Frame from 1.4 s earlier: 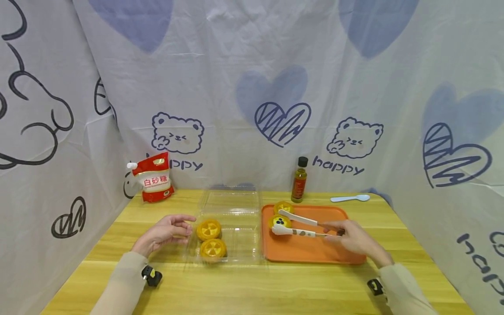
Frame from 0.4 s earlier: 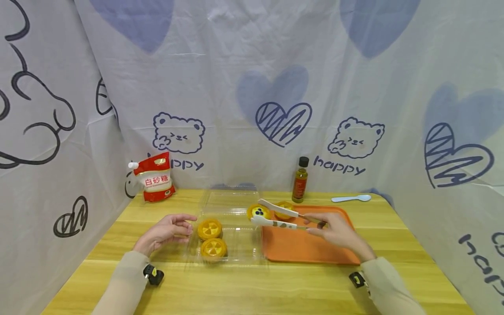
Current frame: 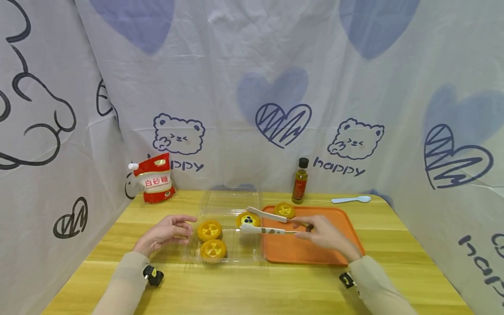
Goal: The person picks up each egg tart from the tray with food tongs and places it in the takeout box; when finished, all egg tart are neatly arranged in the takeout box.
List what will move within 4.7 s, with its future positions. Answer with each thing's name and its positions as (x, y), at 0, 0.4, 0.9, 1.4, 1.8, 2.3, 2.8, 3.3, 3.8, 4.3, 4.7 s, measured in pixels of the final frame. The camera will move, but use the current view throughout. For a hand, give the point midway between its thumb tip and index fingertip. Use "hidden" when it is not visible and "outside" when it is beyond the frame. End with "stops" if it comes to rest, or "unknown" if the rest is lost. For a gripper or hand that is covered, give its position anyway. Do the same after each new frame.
white-tipped food tongs: (280, 225) (272, 228) (263, 228) (263, 229) (265, 228) (265, 229) (272, 225) (285, 221) (296, 220) (307, 218) (313, 218)
blueberry egg tart: (248, 222) (241, 227) (233, 230) stops
right hand: (287, 224) (278, 226) (269, 225) (269, 225) (272, 225) (271, 225) (277, 223) (290, 221) (300, 220) (311, 218) (315, 217)

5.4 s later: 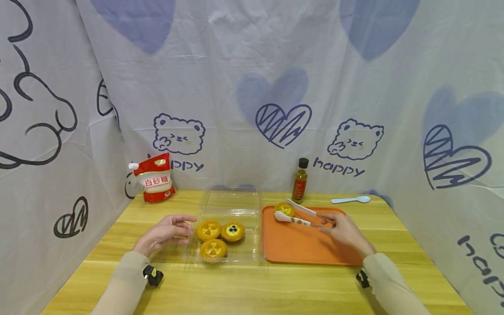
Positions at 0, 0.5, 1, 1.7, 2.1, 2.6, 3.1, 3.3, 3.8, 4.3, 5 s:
white-tipped food tongs: (310, 219) (310, 218) (308, 217) (302, 217) (299, 218) (290, 222) (283, 228) (281, 231) (276, 234) stops
egg tart with yellow fruit: (284, 211) (284, 210) (281, 207) (271, 207) (268, 209) (258, 218) (251, 227) (250, 231) (244, 242) (246, 245) (246, 247)
right hand: (312, 218) (313, 217) (313, 217) (305, 217) (302, 217) (295, 222) (289, 225) (287, 226) stops

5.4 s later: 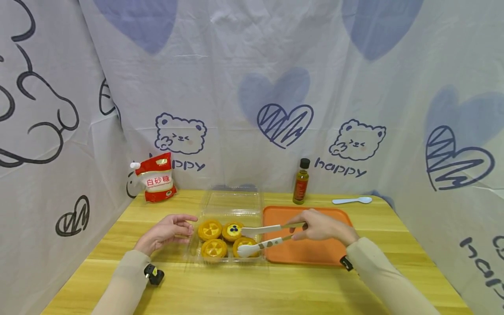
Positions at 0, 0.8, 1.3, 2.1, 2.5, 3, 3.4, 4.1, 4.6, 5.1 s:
white-tipped food tongs: (278, 235) (288, 229) (301, 229) (319, 231) (327, 231) (339, 230) (352, 229) (371, 232) (378, 233) (380, 233)
right hand: (284, 229) (293, 226) (306, 228) (325, 238) (331, 237) (342, 236) (352, 235) (369, 238) (374, 239) (377, 238)

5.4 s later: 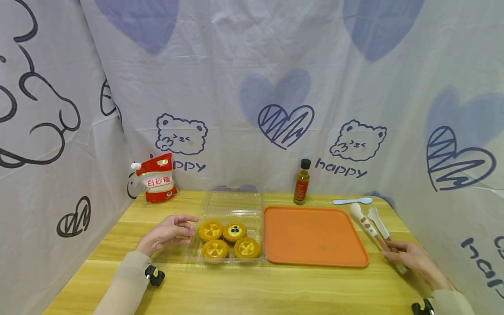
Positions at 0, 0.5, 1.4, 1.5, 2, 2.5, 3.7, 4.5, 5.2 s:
clear plastic takeout box: (230, 232) (230, 232) (230, 232) (230, 232) (230, 232) (230, 232) (231, 230) (231, 224) (231, 221)
left hand: (197, 223) (197, 223) (197, 223) (197, 223) (196, 220) (195, 213) (204, 203) (198, 191) (198, 189)
right hand: (376, 241) (375, 245) (374, 244) (374, 244) (364, 233) (329, 224) (263, 210) (265, 197) (263, 200)

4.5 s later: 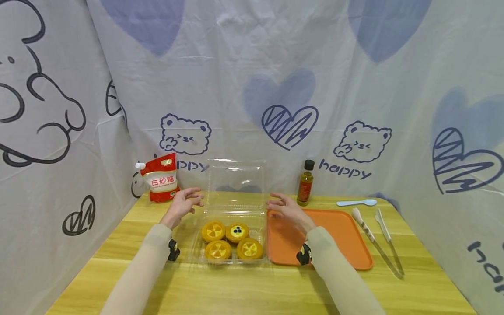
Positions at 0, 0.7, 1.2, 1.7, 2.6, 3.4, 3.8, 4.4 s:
left hand: (202, 191) (201, 189) (200, 191) (199, 201) (197, 219) (196, 228) stops
right hand: (268, 198) (266, 201) (268, 200) (265, 203) (264, 223) (264, 230) stops

